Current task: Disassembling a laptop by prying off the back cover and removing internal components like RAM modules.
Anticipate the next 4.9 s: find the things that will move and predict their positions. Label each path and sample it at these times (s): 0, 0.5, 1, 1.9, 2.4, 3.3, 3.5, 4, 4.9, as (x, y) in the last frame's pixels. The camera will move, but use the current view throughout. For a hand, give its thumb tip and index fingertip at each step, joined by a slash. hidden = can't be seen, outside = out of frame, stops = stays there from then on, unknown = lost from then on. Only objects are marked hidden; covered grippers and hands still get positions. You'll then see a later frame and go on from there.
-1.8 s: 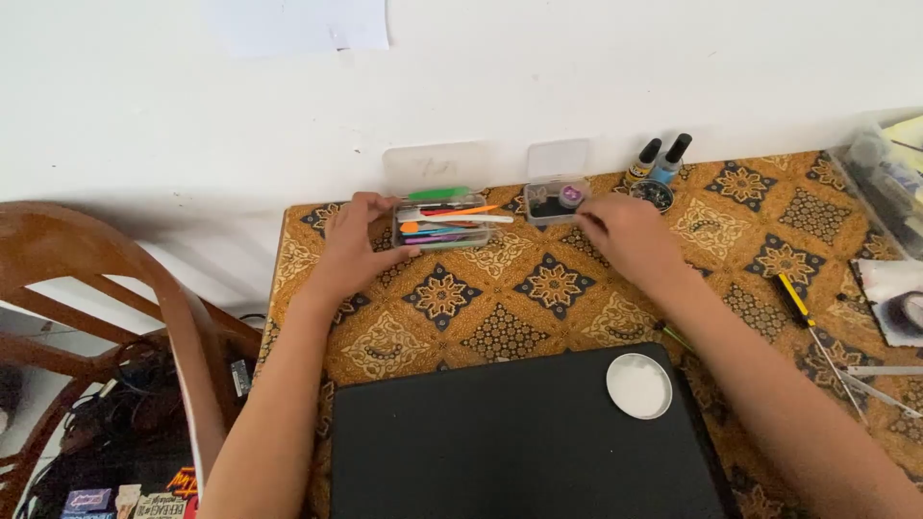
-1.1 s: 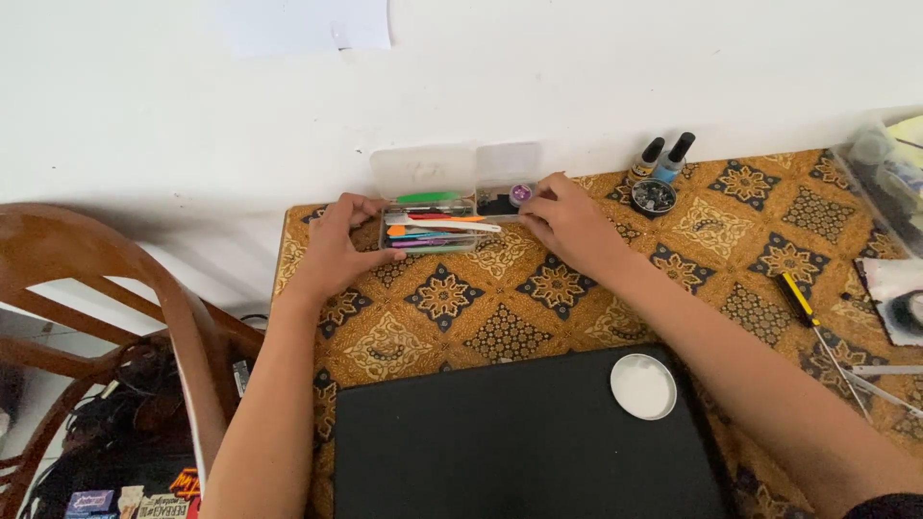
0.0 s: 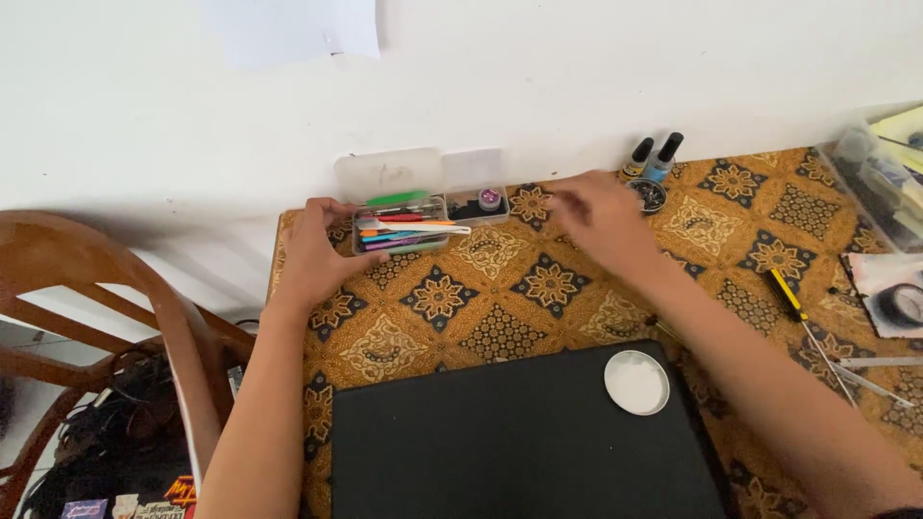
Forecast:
round tin of screws: (648, 195) (636, 198) (537, 198) (507, 200) stops
small blue-label bottle: (662, 161) (662, 161) (662, 161) (662, 161) (662, 164) (554, 175) stops
small yellow-label bottle: (636, 160) (636, 160) (636, 160) (636, 160) (637, 164) (531, 173) stops
round white lid: (636, 382) (636, 382) (636, 382) (636, 382) (636, 382) (636, 382) (636, 382) (636, 382) (494, 268)
left hand: (384, 261)/(344, 215) (387, 255)/(346, 214) (387, 257)/(343, 214) (364, 257)/(322, 212) (368, 265)/(322, 206) (368, 264)/(322, 202) (370, 264)/(320, 200) (369, 261)/(318, 200) (360, 337)/(349, 317)
right hand: (553, 205)/(546, 192) (619, 212)/(664, 185) (532, 217)/(560, 174) (508, 224)/(532, 180) (633, 186)/(678, 148) (525, 185)/(552, 167) (529, 192)/(551, 168) (555, 198)/(574, 173) (488, 293)/(491, 247)

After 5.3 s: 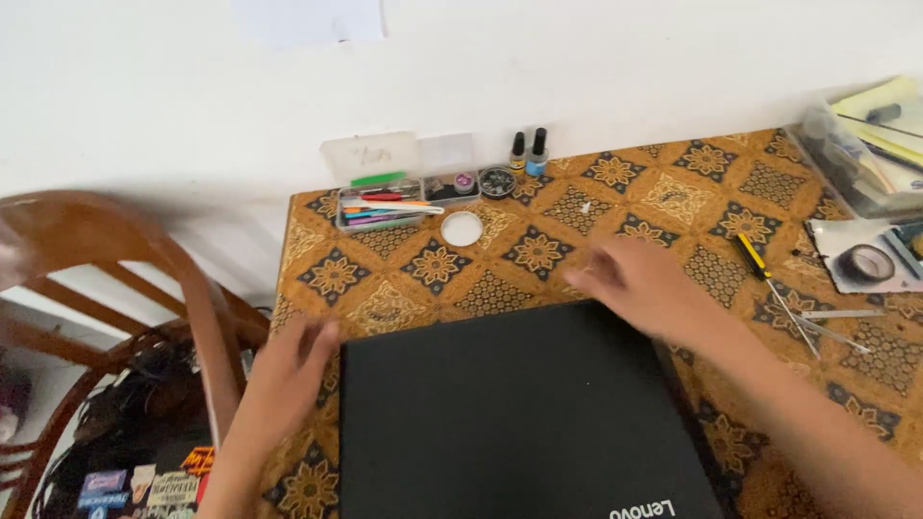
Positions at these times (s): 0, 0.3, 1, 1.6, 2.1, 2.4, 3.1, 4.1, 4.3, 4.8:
black laptop with Lenovo logo: (516, 430) (498, 429) (498, 429) (502, 427) (502, 428) (498, 428) (607, 274) (606, 250) stops
green precision screwdriver: (654, 305) (654, 305) (654, 305) (651, 296) (810, 335) (815, 345) stops
yellow and black screwdriver: (760, 265) (760, 265) (790, 295) (832, 319) stops
silvery white packet with black tape roll: (861, 259) (861, 259) (861, 259) (861, 259) (861, 259) (861, 259) (861, 259) (877, 293) (901, 306) outside
left hand: (334, 324)/(325, 359) (392, 436)/(355, 426) (369, 415)/(357, 419) (371, 412)/(356, 398) (371, 411)/(358, 406) (364, 410)/(348, 445) (533, 244)/(529, 229) (533, 213)/(531, 227) (528, 217)/(526, 236) (541, 214)/(521, 225)
right hand: (567, 274)/(594, 287) (638, 447)/(671, 406) (807, 319)/(811, 308) (657, 310)/(660, 300) (788, 339)/(821, 334) (619, 427)/(660, 386) (743, 220)/(744, 229) (827, 231)/(805, 231) (836, 250)/(811, 245) (803, 245)/(798, 241)

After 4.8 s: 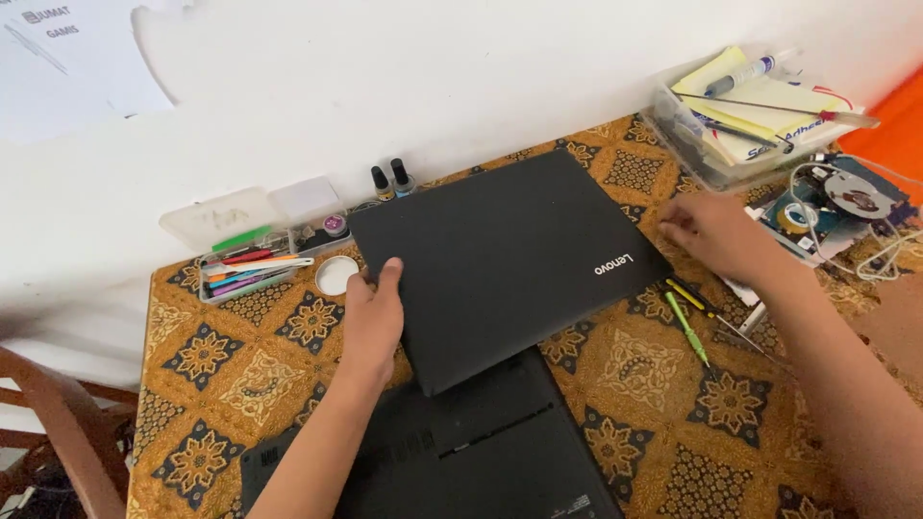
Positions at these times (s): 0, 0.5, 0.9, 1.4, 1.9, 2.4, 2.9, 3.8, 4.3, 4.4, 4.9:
black laptop with Lenovo logo: (503, 261) (507, 252) (535, 207) (567, 201) (567, 201) (572, 198) (578, 199) (586, 204) (579, 206) stops
silvery white packet with black tape roll: (744, 285) (744, 285) (744, 285) (744, 285) (744, 285) (744, 285) (744, 285) (746, 265) (735, 269) stops
left hand: (389, 259)/(384, 268) (427, 235)/(383, 267) (449, 192)/(449, 210) (478, 188)/(484, 220) (479, 200)/(467, 241) (477, 200)/(474, 250) (480, 201)/(473, 252) (477, 199)/(472, 247) (495, 210)/(460, 235) (490, 206)/(457, 234) (484, 271)/(457, 235)
right hand: (664, 231)/(662, 227) (678, 215)/(649, 219) (694, 194)/(681, 212) (717, 176)/(708, 184) (721, 180)/(712, 198) (723, 181)/(734, 196) (739, 195)/(716, 184) (764, 242)/(756, 231) (748, 225)/(735, 215) (749, 227)/(728, 219) (762, 217)/(762, 209)

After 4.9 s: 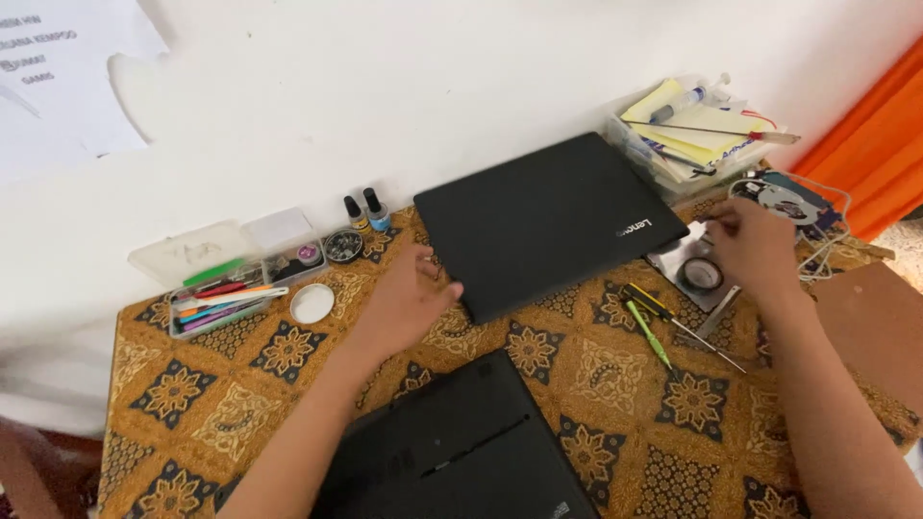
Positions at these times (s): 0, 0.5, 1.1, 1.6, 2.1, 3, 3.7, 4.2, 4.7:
black laptop with vents and labels: (428, 464) (428, 464) outside outside outside outside (375, 461) (374, 472) (354, 456)
green precision screwdriver: (649, 333) (649, 333) (649, 333) (649, 333) (666, 305) (557, 392) (463, 335) (436, 301) (442, 306)
left hand: (461, 286)/(434, 253) (286, 512)/(256, 469) outside/(301, 446) outside/(318, 446) outside/(246, 473) (258, 510)/outside (225, 436)/(192, 451) (297, 439)/(247, 395) (370, 473)/(321, 357)
right hand: (713, 225)/(713, 218) (713, 256)/(710, 244) (484, 436)/(462, 371) (503, 418)/(468, 382) (668, 315)/(679, 310) (514, 413)/(565, 441) (438, 355)/(486, 367) (437, 307)/(443, 328) (442, 294)/(442, 285)

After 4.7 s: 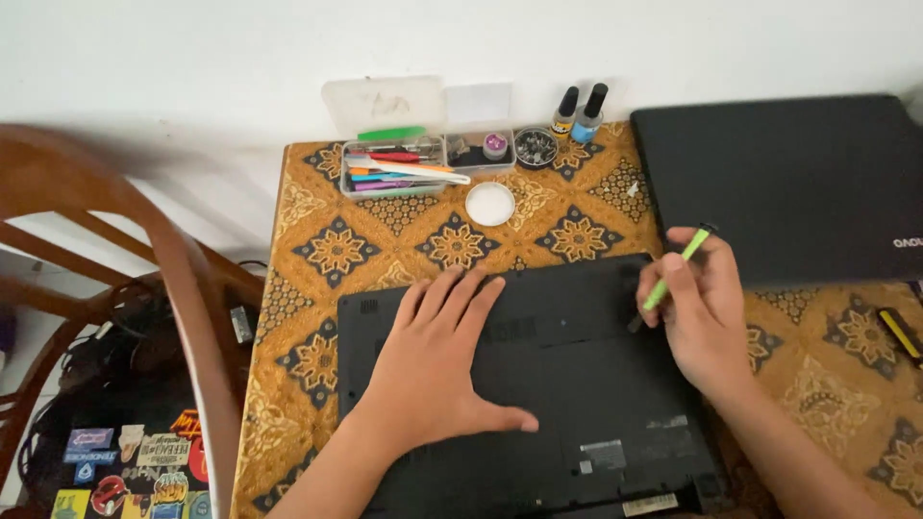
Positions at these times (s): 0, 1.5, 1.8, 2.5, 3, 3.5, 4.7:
green precision screwdriver: (674, 271) (623, 294) (593, 267) (582, 235) (573, 216) (505, 126) (510, 144)
left hand: (538, 423)/(502, 278) (532, 405)/(486, 269) stops
right hand: (674, 255)/(669, 243) (594, 314)/(580, 285) (566, 313)/(575, 291) (567, 274)/(561, 274) (553, 245)/(559, 259) (488, 144)/(496, 156) (491, 165)/(526, 190)

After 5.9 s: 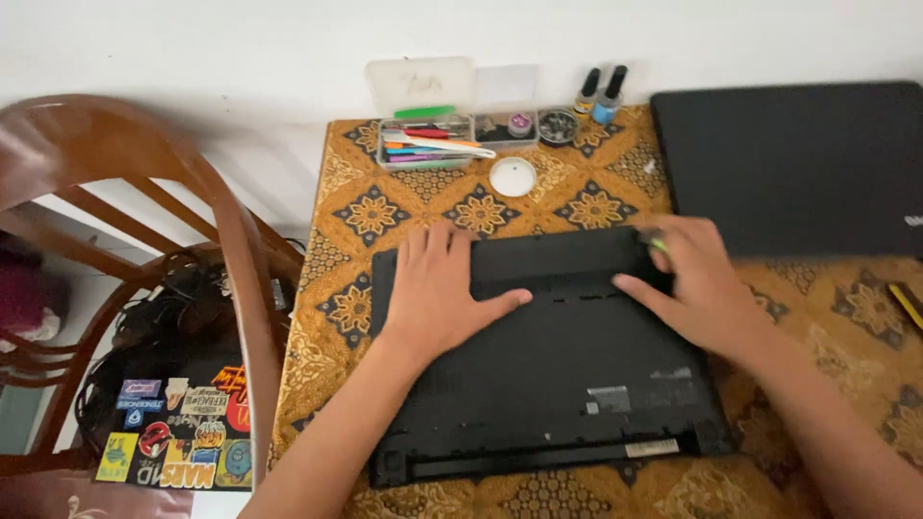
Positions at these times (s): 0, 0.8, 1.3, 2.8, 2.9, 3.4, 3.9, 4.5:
green precision screwdriver: (658, 247) (648, 240) (653, 242) (663, 237) (662, 236) (676, 212) (621, 235) (641, 227)
left hand: (527, 291)/(470, 239) (530, 309)/(476, 243) (523, 295)/(475, 242) (528, 298)/(471, 240) (527, 299)/(472, 240) (496, 344)/(436, 244) (436, 326)/(411, 242) (422, 366)/(394, 243)
right hand: (620, 281)/(632, 237) (615, 267)/(654, 269) (614, 271)/(658, 273) (620, 278)/(625, 248) (617, 279)/(656, 266) (639, 237)/(685, 247) (594, 297)/(590, 237) (607, 282)/(592, 228)

